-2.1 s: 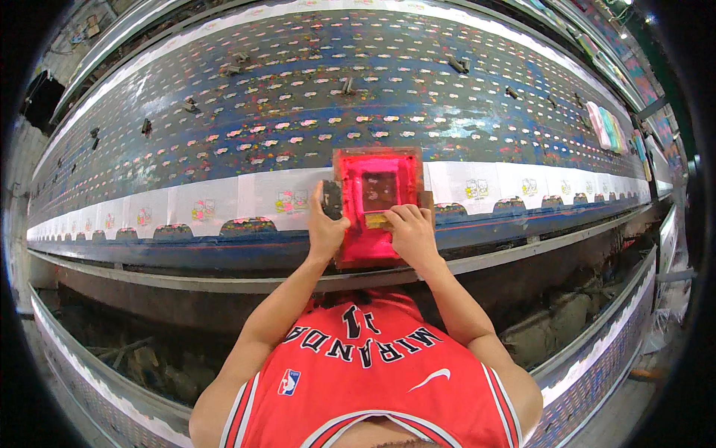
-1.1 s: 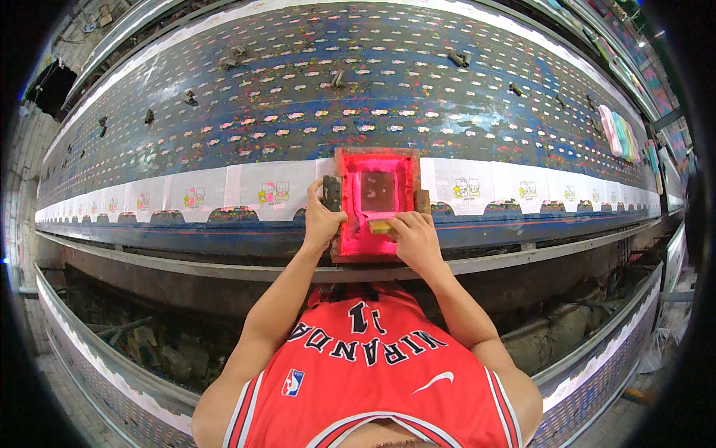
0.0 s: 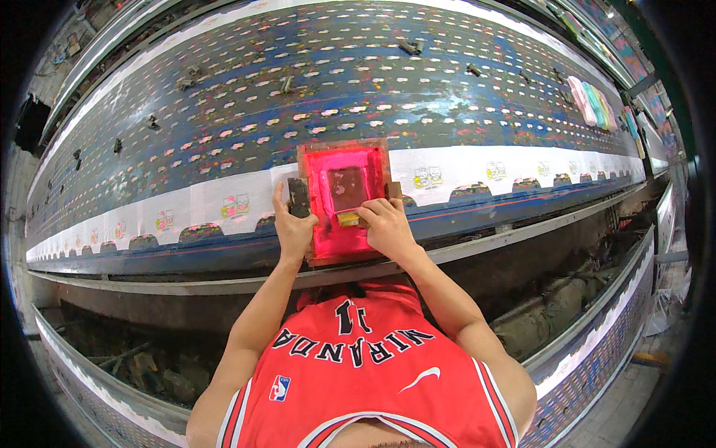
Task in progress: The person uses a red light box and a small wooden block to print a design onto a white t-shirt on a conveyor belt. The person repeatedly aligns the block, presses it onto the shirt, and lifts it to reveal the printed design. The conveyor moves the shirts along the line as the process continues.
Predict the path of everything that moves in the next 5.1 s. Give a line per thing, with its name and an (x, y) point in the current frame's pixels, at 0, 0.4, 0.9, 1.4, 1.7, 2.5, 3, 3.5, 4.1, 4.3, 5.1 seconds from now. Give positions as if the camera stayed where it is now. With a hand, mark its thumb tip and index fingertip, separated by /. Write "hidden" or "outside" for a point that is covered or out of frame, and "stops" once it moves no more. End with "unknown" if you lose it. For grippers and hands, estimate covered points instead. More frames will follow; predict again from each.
wooden printing screen with pink ink: (347, 202) (423, 192) (425, 194) (425, 193) (425, 195) (456, 183) (490, 185) (486, 185) (488, 186) (488, 187) (519, 177)
small wooden squeegee block: (355, 217) (432, 207) (437, 209) (440, 221) (428, 184) (465, 196) (500, 196) (498, 197) (497, 199) (488, 162) (528, 188)
left hand: (313, 219)/(282, 183) (392, 209)/(363, 174) (395, 206)/(372, 174) (396, 208)/(372, 175) (396, 208)/(373, 173) (429, 197)/(402, 166) (468, 195)/(449, 168) (466, 195)/(447, 169) (468, 194)/(449, 169) (468, 194)/(448, 169) (501, 186)/(482, 160)
right hand: (370, 221)/(361, 212) (439, 213)/(437, 203) (446, 216)/(442, 205) (447, 225)/(445, 217) (436, 187)/(430, 177) (473, 200)/(471, 191) (505, 201)/(503, 192) (505, 202)/(500, 192) (503, 204)/(500, 195) (494, 165)/(492, 159) (533, 193)/(532, 185)

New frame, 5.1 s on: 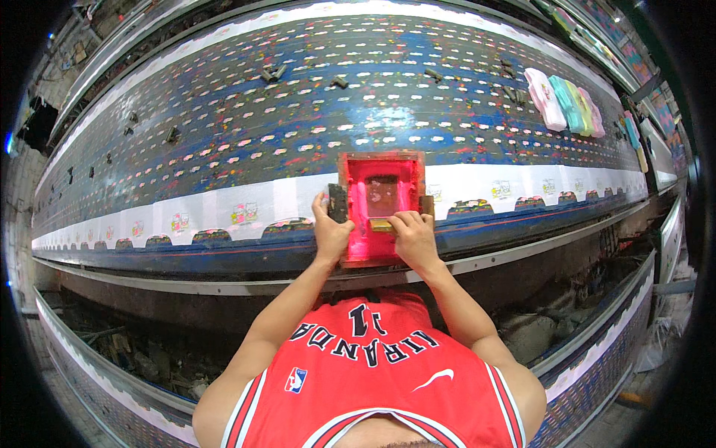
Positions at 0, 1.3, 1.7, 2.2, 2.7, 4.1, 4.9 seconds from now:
wooden printing screen with pink ink: (381, 208) (424, 211) (423, 211) (423, 210) (423, 211) (490, 204) (492, 204)
small wooden squeegee block: (386, 224) (432, 228) (430, 192) (432, 217) (432, 224) (504, 213) (495, 176)
left hand: (350, 220)/(321, 192) (397, 222)/(375, 194) (396, 220)/(375, 194) (399, 222)/(376, 195) (398, 221)/(377, 196) (471, 214)/(451, 191) (474, 214)/(453, 192)
right hand: (397, 231)/(390, 220) (440, 235)/(436, 223) (438, 196)/(435, 188) (439, 215)/(431, 211) (441, 228)/(435, 220) (510, 218)/(507, 209) (501, 179)/(498, 174)

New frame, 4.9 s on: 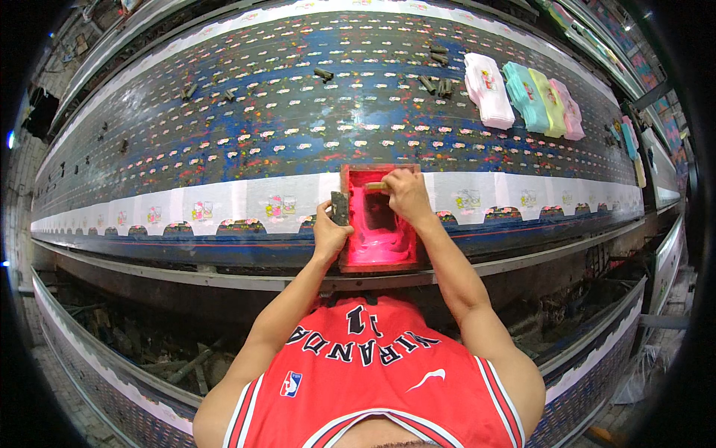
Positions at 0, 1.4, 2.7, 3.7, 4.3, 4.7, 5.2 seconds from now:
wooden printing screen with pink ink: (380, 217) (461, 213) (461, 213) (461, 214) (517, 210) stops
small wooden squeegee block: (381, 186) (469, 228) (471, 207) (468, 227) (527, 219) (527, 220) (531, 227)
left hand: (352, 228)/(331, 202) (436, 221)/(417, 199) (440, 224)/(419, 201) (434, 222)/(417, 200) (500, 219)/(480, 194) stops
right hand: (391, 189)/(385, 183) (476, 234)/(472, 224) (478, 210)/(475, 206) (475, 233)/(470, 224) (532, 223)/(529, 214) (531, 226)/(529, 215) (537, 233)/(534, 223)

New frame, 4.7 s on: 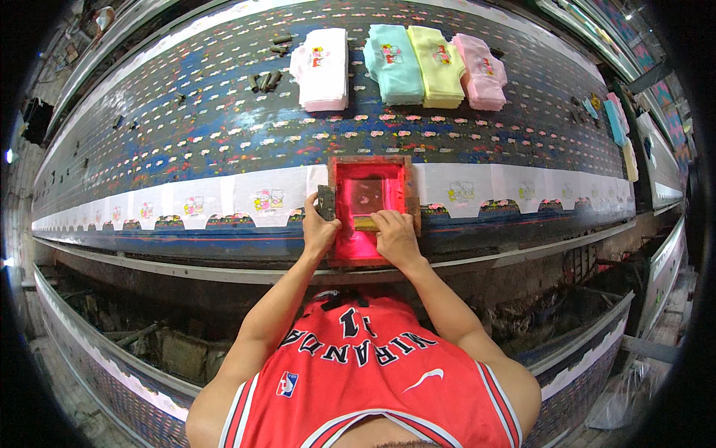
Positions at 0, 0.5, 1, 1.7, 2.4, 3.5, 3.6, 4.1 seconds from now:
wooden printing screen with pink ink: (370, 209) (369, 209) (370, 210) (448, 204) (455, 205) (455, 209) (454, 209) (512, 197)
small wooden squeegee block: (370, 223) (373, 233) (371, 182) (457, 217) (464, 218) (460, 209) (462, 224) (522, 210)
left hand: (336, 220)/(317, 193) (338, 222)/(317, 193) (340, 222)/(320, 193) (419, 214)/(393, 187) (429, 214)/(406, 190) (429, 220)/(406, 195) (429, 219)/(406, 195) (492, 209)/(470, 184)
right hand: (379, 231)/(373, 217) (387, 241)/(378, 228) (379, 186)/(372, 177) (465, 225)/(459, 213) (471, 226)/(466, 216) (466, 209)/(463, 202) (470, 229)/(465, 221) (528, 218)/(524, 207)

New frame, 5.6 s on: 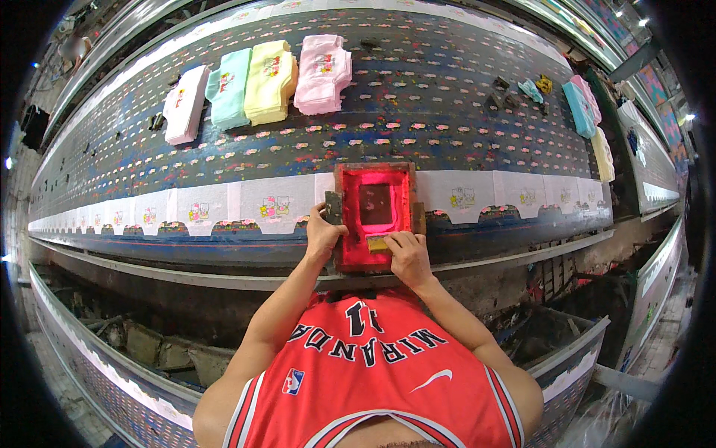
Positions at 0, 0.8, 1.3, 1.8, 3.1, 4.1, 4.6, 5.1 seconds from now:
wooden printing screen with pink ink: (375, 216) (375, 216) (449, 209) (456, 213) (459, 214) (519, 208) stops
small wooden squeegee block: (384, 242) (378, 230) (457, 222) (463, 227) (465, 226) (527, 220) (527, 220) (525, 200)
left hand: (347, 230)/(327, 204) (349, 230)/(331, 207) (425, 224)/(395, 195) (431, 224)/(411, 191) (432, 224)/(411, 191) (502, 217)/(485, 198) stops
right hand: (394, 250)/(386, 238) (389, 236)/(382, 228) (465, 230)/(460, 220) (471, 234)/(466, 223) (472, 229)/(467, 220) (532, 227)/(529, 216) (533, 226)/(529, 218) (528, 206)/(526, 198)

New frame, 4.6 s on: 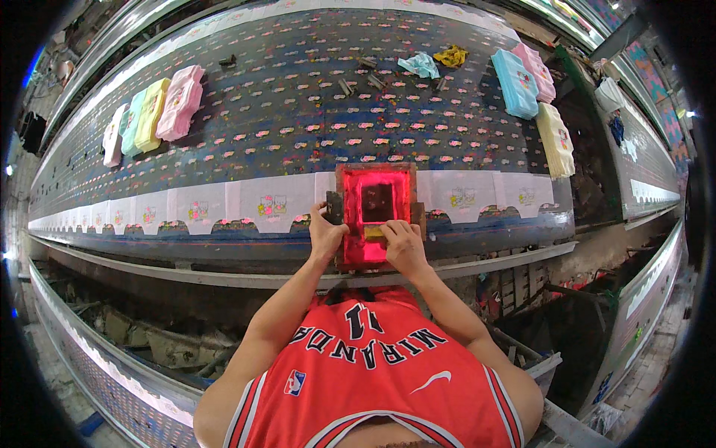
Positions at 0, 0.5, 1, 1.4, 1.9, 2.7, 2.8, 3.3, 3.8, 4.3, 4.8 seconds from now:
wooden printing screen with pink ink: (376, 215) (376, 216) (377, 216) (423, 207) (456, 211) (456, 212) (456, 211) (456, 212) (456, 211) (510, 207) (517, 208)
small wooden squeegee block: (379, 231) (378, 206) (381, 231) (430, 222) (465, 224) (466, 223) (465, 223) (461, 195) (465, 224) (522, 220) (526, 221)
left hand: (346, 227)/(323, 203) (346, 227)/(323, 203) (346, 226)/(321, 201) (392, 222)/(368, 195) (431, 221)/(407, 198) (431, 221)/(410, 201) (430, 221)/(410, 201) (430, 221)/(411, 201) (430, 221)/(409, 198) (491, 218)/(473, 194) (499, 215)/(482, 194)
right hand: (389, 240)/(383, 228) (385, 213)/(381, 203) (390, 238)/(384, 227) (441, 230)/(435, 218) (473, 230)/(468, 219) (475, 232)/(469, 220) (475, 232)/(469, 220) (468, 201)/(464, 191) (473, 231)/(467, 222) (528, 227)/(524, 217) (530, 228)/(528, 218)

